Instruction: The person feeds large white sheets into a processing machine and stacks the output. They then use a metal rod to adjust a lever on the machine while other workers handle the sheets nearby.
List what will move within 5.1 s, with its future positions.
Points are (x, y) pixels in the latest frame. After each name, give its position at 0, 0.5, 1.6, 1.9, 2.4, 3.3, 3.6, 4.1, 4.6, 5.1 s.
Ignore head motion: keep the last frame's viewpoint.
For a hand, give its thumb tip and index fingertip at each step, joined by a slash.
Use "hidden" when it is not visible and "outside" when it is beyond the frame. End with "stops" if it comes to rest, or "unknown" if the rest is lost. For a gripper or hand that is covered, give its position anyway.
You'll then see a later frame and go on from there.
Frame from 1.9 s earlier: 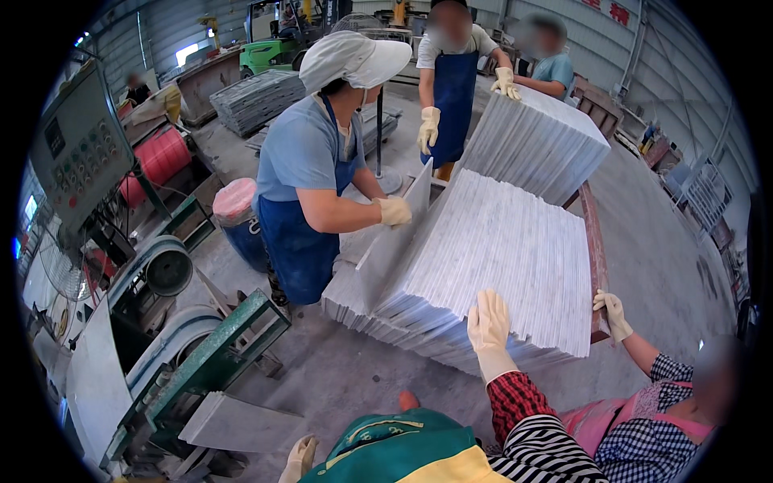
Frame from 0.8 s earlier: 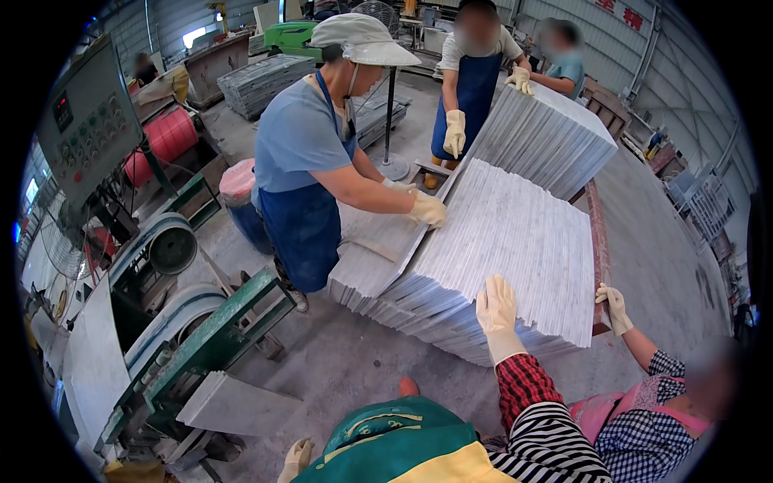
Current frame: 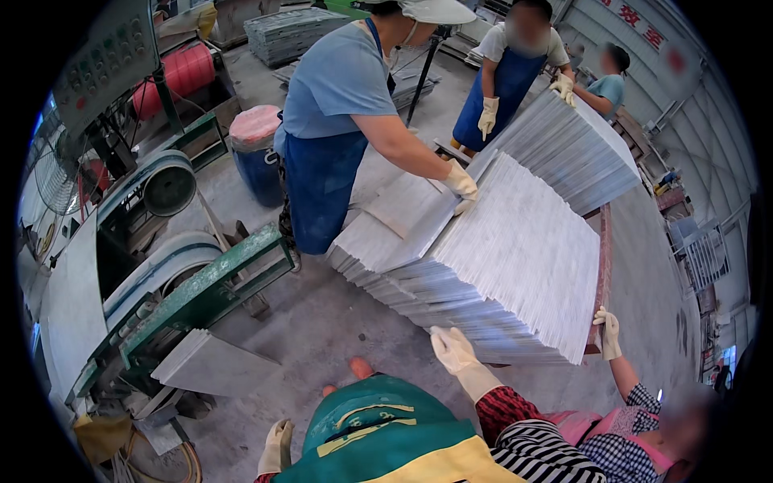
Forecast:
left hand: (290, 423)/(289, 421) (297, 427)/(295, 427) (310, 479)/(304, 473) outside outside outside outside outside outside unknown
right hand: (437, 338)/(435, 331) (389, 335)/(390, 338) (342, 346)/(357, 345) (274, 408)/(284, 397) (227, 436)/(236, 423) outside outside outside unknown

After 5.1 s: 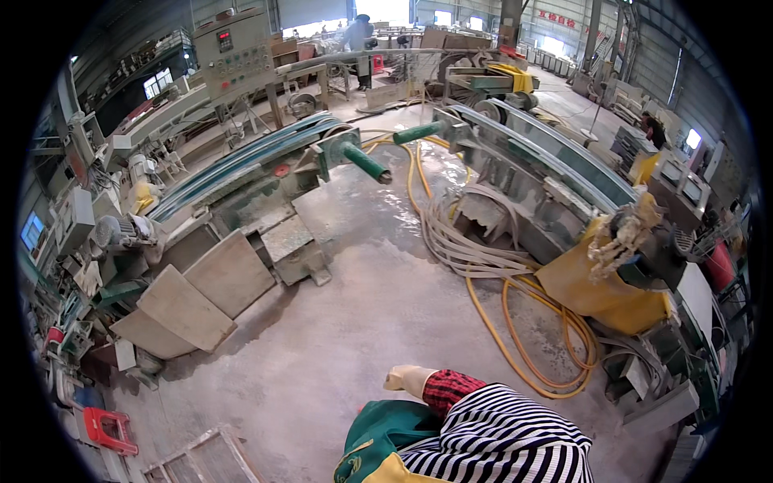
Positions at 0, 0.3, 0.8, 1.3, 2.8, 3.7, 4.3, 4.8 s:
long metal rod crank handle: hidden hidden hidden hidden hidden (475, 136) (492, 155) (513, 181)
left hand: (300, 455)/(301, 455) (270, 436)/(273, 438) (249, 379)/(249, 382) (347, 316)/(350, 315) (463, 161)/(463, 172) (488, 144)/(493, 151) (465, 124)/(467, 128) (508, 177)/(521, 177)
right hand: (385, 387)/(389, 385) (328, 364)/(334, 365) (427, 401)/(433, 403) (459, 375)/(460, 377) (522, 266)/(521, 275) (486, 261)/(485, 273) (457, 268)/(453, 282) (519, 210)/(513, 218)

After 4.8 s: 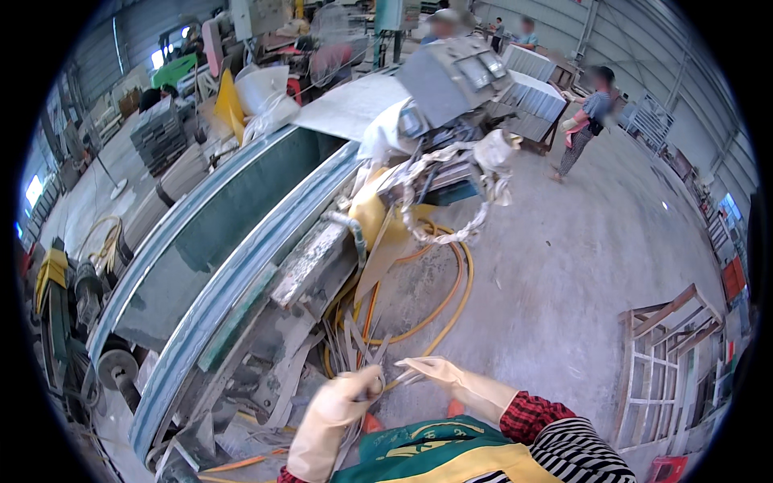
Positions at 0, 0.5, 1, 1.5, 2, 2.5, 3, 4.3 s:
long metal rod crank handle: (386, 386) (535, 340) (553, 281) (567, 177) (506, 97) (491, 96) (506, 135) (496, 93)
left hand: (367, 394)/(374, 373) (516, 343)/(525, 338) (538, 295)/(535, 285) (558, 188)/(555, 174) (491, 155)/(488, 139) (482, 146)/(481, 132) stops
right hand: (412, 363)/(401, 367) (534, 342)/(534, 337) (584, 262)/(581, 268) (599, 151)/(594, 153) (545, 60)/(539, 61) (511, 47)/(516, 56) (541, 111)/(545, 119) (511, 30)/(500, 27)

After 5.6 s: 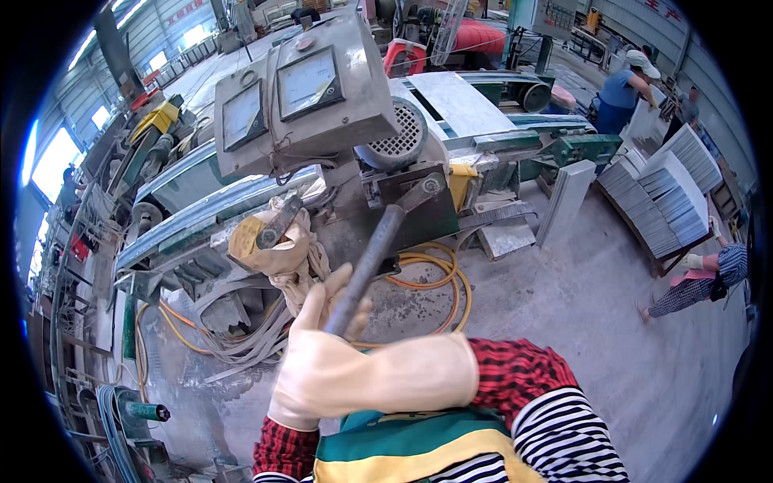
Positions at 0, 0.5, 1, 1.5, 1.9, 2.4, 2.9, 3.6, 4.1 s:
long metal rod crank handle: (371, 260) (443, 272) (497, 255) (521, 158) (455, 81) (409, 195) (379, 268) (515, 267) (524, 149)
left hand: (313, 288)/(344, 272) (478, 272)/(473, 290) (518, 280)/(518, 268) (330, 84)/(348, 60) (397, 84)/(402, 67) (302, 85)/(316, 60) (361, 290)/(349, 235) (459, 210)/(466, 226) (323, 88)/(345, 56)
right hand: (292, 399)/(297, 387) (482, 403)/(482, 386) (600, 273)/(602, 256) (596, 55)/(582, 52) outside (172, 256)/(174, 240) (351, 417)/(363, 411) (583, 294)/(576, 267) (616, 49)/(605, 45)

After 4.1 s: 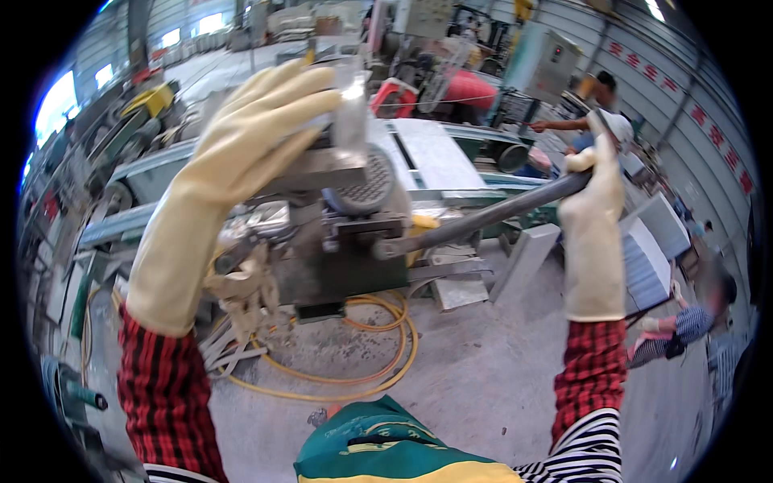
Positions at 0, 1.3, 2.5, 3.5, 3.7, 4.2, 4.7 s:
long metal rod crank handle: (489, 216) (401, 328) hidden (448, 330) (457, 304) (490, 205) (387, 215)
left hand: (307, 130)/(335, 101) (414, 298)/(412, 290) (347, 122)/(362, 94) (434, 278)/(434, 292) (470, 299)/(468, 295) (326, 112)/(342, 85) (359, 115)/(371, 89)
right hand: (602, 130)/(593, 124) (445, 434)/(431, 425) (129, 115)/(137, 96) (500, 374)/(497, 358) (546, 313)/(545, 294) (590, 123)/(579, 100) outside

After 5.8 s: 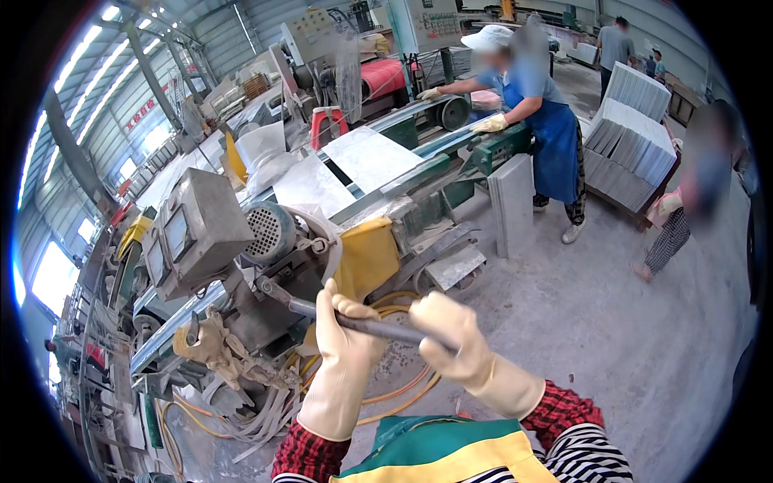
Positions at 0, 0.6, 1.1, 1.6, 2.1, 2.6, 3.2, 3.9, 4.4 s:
long metal rod crank handle: (356, 322) (321, 302) (368, 289) (296, 194) (280, 288) (275, 346) (358, 311) (336, 223) hidden
left hand: (328, 287)/(334, 289) (190, 270)/(188, 245) (212, 207)/(217, 182) (227, 192)/(228, 170) (226, 193)/(226, 180) (167, 371)/(166, 358) (316, 285)/(327, 271) (192, 235)/(192, 213) (221, 202)/(224, 180)
right hand: (425, 339)/(420, 320) (441, 276)/(418, 240) (495, 227)/(472, 202) (269, 66)/(267, 64) (106, 287)/(113, 270) (293, 448)/(291, 441) (440, 324)/(431, 305) (396, 111)/(386, 97) (119, 196)/(130, 179)

